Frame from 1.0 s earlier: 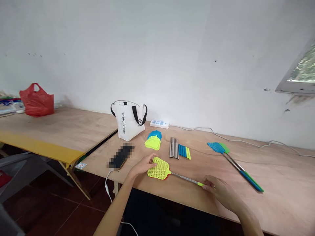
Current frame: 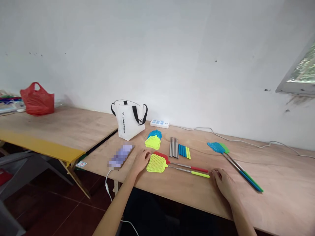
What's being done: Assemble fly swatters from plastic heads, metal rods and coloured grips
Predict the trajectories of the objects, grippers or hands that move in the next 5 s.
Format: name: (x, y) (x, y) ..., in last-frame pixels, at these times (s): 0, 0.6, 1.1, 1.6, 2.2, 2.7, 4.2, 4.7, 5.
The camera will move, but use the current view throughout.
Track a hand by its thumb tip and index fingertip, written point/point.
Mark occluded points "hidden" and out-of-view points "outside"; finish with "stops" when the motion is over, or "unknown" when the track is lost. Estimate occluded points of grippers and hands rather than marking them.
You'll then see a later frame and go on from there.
yellow fly swatter: (176, 168) (176, 168) (176, 168) (177, 169) (178, 171) (182, 167) (191, 168) (184, 173) (180, 174)
left hand: (149, 154)/(152, 155) (149, 156)/(153, 156) (149, 155)/(153, 156) (170, 165)/(170, 163) (175, 170)/(176, 172) (172, 166)/(168, 170) (158, 160)/(154, 165) (177, 170)/(173, 173) (181, 173)/(175, 176)
right hand: (213, 171)/(211, 173) (215, 173)/(211, 172) (221, 183)/(222, 186) (204, 173)/(200, 171) (191, 176)/(188, 173) (203, 172)/(198, 171) (235, 181)/(232, 179) (205, 178)/(206, 187) unknown

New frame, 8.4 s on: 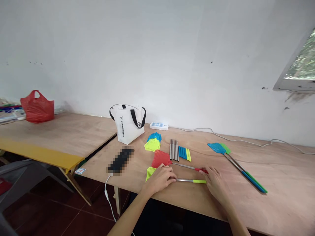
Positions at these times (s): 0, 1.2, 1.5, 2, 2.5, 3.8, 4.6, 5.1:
red fly swatter: (180, 165) (181, 174) (190, 169) (191, 169) (189, 167) (182, 176) (177, 176) (178, 176)
left hand: (177, 181)/(178, 180) (176, 172)/(174, 174) (159, 162)/(159, 166) (158, 162)/(157, 164) (155, 160)/(154, 163) (181, 176)/(177, 177) (170, 174)/(169, 177) (168, 174)/(170, 174)
right hand: (202, 170)/(200, 172) (190, 176)/(189, 180) (227, 176)/(223, 174) (232, 177)/(234, 176) (231, 177)/(232, 175) (190, 178)/(189, 185) (190, 182)/(192, 186) (200, 182)/(196, 182)

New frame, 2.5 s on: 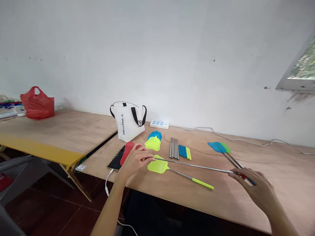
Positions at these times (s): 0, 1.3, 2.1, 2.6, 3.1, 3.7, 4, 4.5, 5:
red fly swatter: (190, 165) (182, 175) (178, 174) stops
left hand: (155, 158)/(154, 161) (181, 174)/(177, 175) (170, 172)/(170, 175) (169, 172)/(170, 172) (136, 152)/(129, 147) (131, 153)/(122, 147) (131, 153)/(126, 146) (132, 153)/(125, 147) (131, 154)/(123, 147)
right hand: (231, 176)/(231, 174) (190, 176)/(189, 183) (190, 180)/(192, 184) (200, 180)/(196, 180) (201, 172)/(198, 172) (196, 179)/(194, 172) stops

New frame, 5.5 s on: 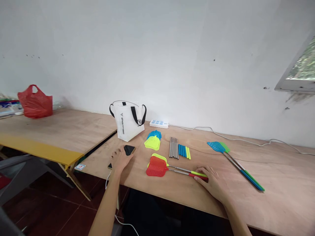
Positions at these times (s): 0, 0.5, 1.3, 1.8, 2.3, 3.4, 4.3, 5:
yellow fly swatter: (179, 168) (179, 169) (180, 172) (208, 154) (222, 155) (225, 155) (226, 156) (229, 158)
red fly swatter: (177, 171) (178, 169) (179, 173) (208, 155) (220, 155) (223, 155) (222, 156) (225, 158)
stack of yellow swatter heads: (153, 143) (153, 143) (153, 143) (153, 143) (153, 143) (153, 143) (153, 141) (147, 157)
left hand: (131, 154)/(123, 147) (131, 154)/(123, 147) (130, 153)/(123, 147) (130, 153)/(123, 147) (134, 148)/(128, 140) (148, 151)/(147, 146) (160, 147)/(149, 136) (151, 166)/(145, 151)
right hand: (196, 176)/(195, 174) (195, 175)/(195, 174) (196, 180)/(196, 179) (221, 170)/(221, 170) (231, 166)/(233, 168) (234, 165)/(234, 162) (228, 165)/(225, 160) (214, 166)/(210, 161)

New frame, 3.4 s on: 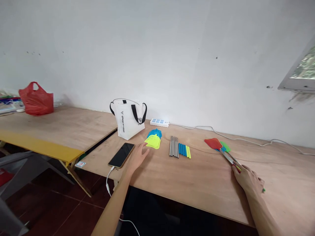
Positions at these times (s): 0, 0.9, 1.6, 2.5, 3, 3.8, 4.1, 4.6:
stack of yellow swatter heads: (153, 141) (153, 140) (147, 156) (144, 158) stops
yellow grip: (187, 151) (187, 151) (187, 151) (192, 152) (193, 153) (196, 163) stops
yellow grip: (189, 152) (189, 152) (189, 152) (194, 152) (195, 153) (199, 163) stops
left hand: (148, 150)/(147, 145) (160, 145)/(149, 135) (150, 164)/(145, 150) (178, 159)/(176, 151) (179, 159)/(175, 149) (179, 163)/(174, 155) (178, 160)/(174, 153) (174, 155)/(176, 152)
right hand: (234, 164)/(234, 162) (228, 164)/(225, 159) (214, 165)/(210, 160) (194, 158)/(190, 155) (195, 158)/(193, 160) (201, 171)/(197, 169) stops

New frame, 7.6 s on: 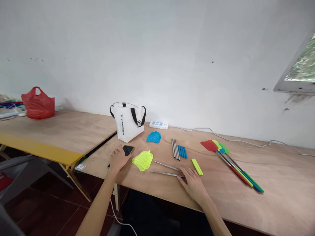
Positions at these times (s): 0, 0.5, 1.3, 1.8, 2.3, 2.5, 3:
yellow grip: (196, 167) (196, 167) (197, 169) (190, 169) (192, 169) (192, 169) (187, 170)
metal rod: (168, 174) (172, 173) (172, 170) (170, 167) (171, 166) (171, 166) (172, 170)
left hand: (130, 153)/(120, 146) (166, 164)/(167, 158) (173, 172)/(171, 170) (169, 166)/(168, 168) (169, 166)/(169, 168) (170, 167)/(169, 168) (171, 168)/(171, 169)
right hand: (180, 176)/(176, 168) (183, 176)/(178, 173) (199, 171)/(199, 171) (198, 172)/(194, 168) (200, 171)/(195, 169) (200, 172)/(196, 172) (194, 172)/(190, 169)

